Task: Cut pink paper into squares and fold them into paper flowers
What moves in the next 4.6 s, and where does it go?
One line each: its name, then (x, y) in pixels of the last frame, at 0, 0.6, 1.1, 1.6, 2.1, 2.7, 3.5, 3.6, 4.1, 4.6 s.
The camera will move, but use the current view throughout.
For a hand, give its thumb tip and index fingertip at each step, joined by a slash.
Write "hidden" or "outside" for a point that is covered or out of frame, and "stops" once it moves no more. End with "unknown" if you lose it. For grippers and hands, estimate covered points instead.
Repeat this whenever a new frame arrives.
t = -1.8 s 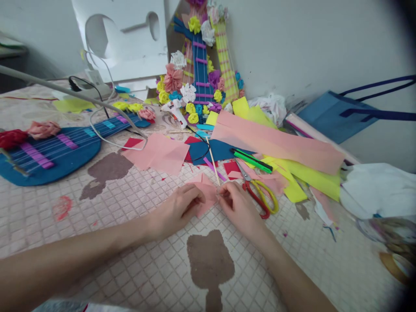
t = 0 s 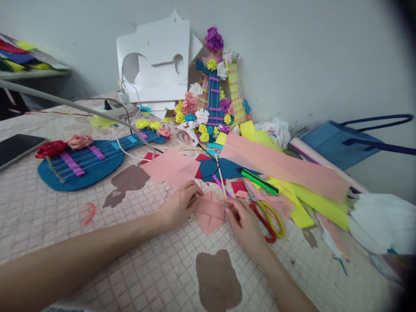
folded pink paper piece: (210, 212) (210, 215) (216, 213) (215, 209) (210, 213) (210, 207) (202, 215) (200, 215) stops
left hand: (197, 199)/(204, 198) (203, 207)/(212, 205) (211, 231)/(211, 230) (208, 229)/(212, 232) (201, 203)/(209, 204) (199, 201)/(209, 195) (190, 220)/(190, 228) (186, 220)/(190, 225) (186, 223)/(187, 227) (185, 220)/(184, 222)
right hand: (230, 211)/(223, 203) (229, 216)/(217, 205) (230, 211)/(224, 208) (233, 213)/(224, 208) (229, 210)/(220, 206) (229, 210)/(224, 209) (215, 224)/(211, 227) (215, 225)/(210, 227) (211, 229)/(207, 231) (211, 227)/(209, 230)

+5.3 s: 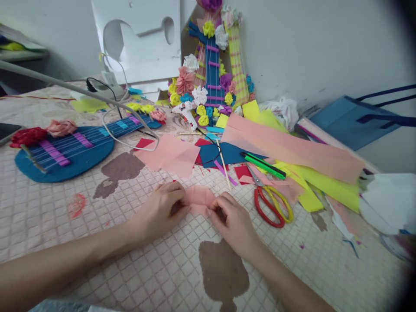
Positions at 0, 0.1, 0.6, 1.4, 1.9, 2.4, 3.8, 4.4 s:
folded pink paper piece: (199, 200) (199, 201) (200, 200) (200, 200) (200, 200) (199, 199) (201, 202) (198, 181)
left hand: (186, 206)/(183, 210) (186, 206)/(183, 209) (187, 205)/(183, 209) (187, 205)/(182, 209) (185, 205)/(189, 207) (190, 207)/(189, 206) (192, 191)/(198, 185) (200, 179)/(194, 182)
right hand: (213, 211)/(213, 215) (213, 210)/(213, 215) (212, 210)/(212, 213) (211, 209)/(213, 214) (211, 210)/(207, 212) (207, 209)/(206, 208) (221, 202)/(222, 199) (229, 197)/(228, 196)

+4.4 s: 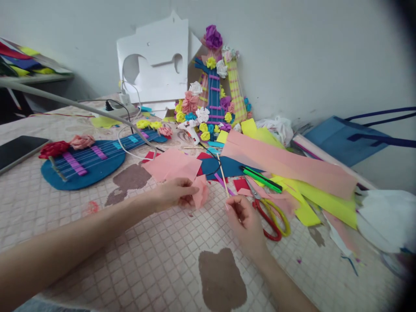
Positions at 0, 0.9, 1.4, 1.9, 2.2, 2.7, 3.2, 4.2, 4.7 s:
folded pink paper piece: (200, 192) (208, 211) stops
left hand: (201, 191)/(195, 193) (194, 209)/(194, 214) (194, 214)/(195, 218) (195, 214)/(198, 217) (194, 214)/(197, 218) (196, 217)/(194, 218) (196, 215)/(195, 217) stops
right hand: (227, 208)/(227, 207) (225, 216)/(218, 212) (222, 226)/(217, 226) (224, 224)/(219, 225) (221, 226)/(218, 227) (220, 225)/(220, 228) (220, 222)/(220, 227) (219, 221)/(220, 224) (219, 220)/(220, 223)

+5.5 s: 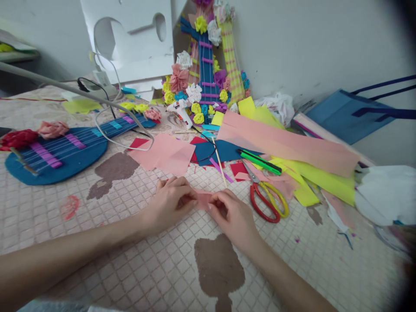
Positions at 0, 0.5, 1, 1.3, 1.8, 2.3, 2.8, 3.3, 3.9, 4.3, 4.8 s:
folded pink paper piece: (203, 201) (203, 200) (203, 201) (203, 199) (205, 195) (207, 198) (203, 197) (202, 196) (201, 195) (201, 194) (206, 187)
left hand: (195, 201)/(195, 203) (185, 200)/(196, 189) (189, 201)/(199, 199) (194, 205)/(197, 204) (191, 195)/(194, 194) (199, 205)/(200, 199) (191, 192)/(194, 194) (190, 191)/(191, 191) (189, 191)/(191, 191) (188, 192)/(194, 185) (208, 188)/(203, 190)
right hand: (212, 206)/(211, 206) (218, 206)/(215, 196) (214, 211)/(206, 205) (215, 207)/(206, 207) (217, 197)/(214, 200) (215, 205)/(211, 198) (215, 196)/(216, 199) (215, 195)/(215, 195) (213, 194)/(214, 195) (215, 195)/(216, 197) (210, 188)/(213, 186)

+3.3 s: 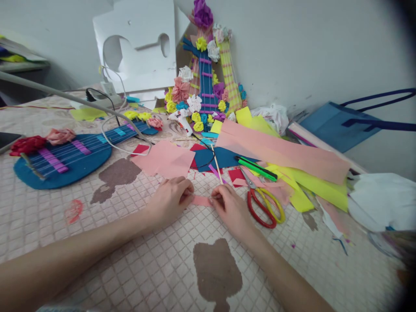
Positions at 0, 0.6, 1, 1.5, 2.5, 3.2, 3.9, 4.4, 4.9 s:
folded pink paper piece: (202, 201) (201, 201) (200, 200) (205, 193) (204, 190) (204, 195) (207, 186) (208, 196) (207, 189)
left hand: (189, 196)/(191, 197) (189, 196)/(191, 196) (188, 197)/(193, 190) (208, 193)/(202, 195) (197, 187)/(192, 190) (199, 191)/(197, 193) (198, 184)/(195, 191) (204, 192)/(204, 193) (197, 186)/(196, 192)
right hand: (214, 200)/(214, 200) (212, 200)/(213, 200) (214, 201)/(214, 202) (209, 193)/(212, 191) (211, 198)/(209, 193) (210, 195)/(209, 200) (218, 189)/(218, 194) (214, 195)/(213, 199) (215, 195)/(212, 191)

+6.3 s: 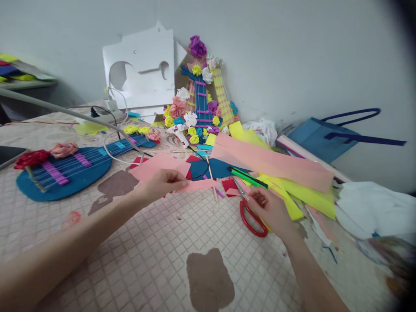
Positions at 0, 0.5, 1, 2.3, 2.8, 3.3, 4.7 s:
folded pink paper piece: (198, 185) (244, 190) (241, 191) stops
red and yellow scissors: (253, 211) (256, 211) (270, 200) (254, 212) stops
flat pink paper square: (171, 166) (171, 166) (171, 166) (168, 166) (189, 193) (189, 201) (191, 212)
left hand: (191, 184)/(186, 188) (234, 189)/(234, 191) (231, 192)/(232, 190) (171, 189)/(174, 192) (187, 193)/(189, 191) (168, 175)/(167, 177) (183, 192)/(192, 187)
right hand: (245, 199)/(247, 198) (250, 209)/(254, 199) (265, 203)/(276, 196) (198, 211)/(194, 210) (202, 212)/(197, 212) (205, 220)/(197, 214) (213, 227)/(207, 228)

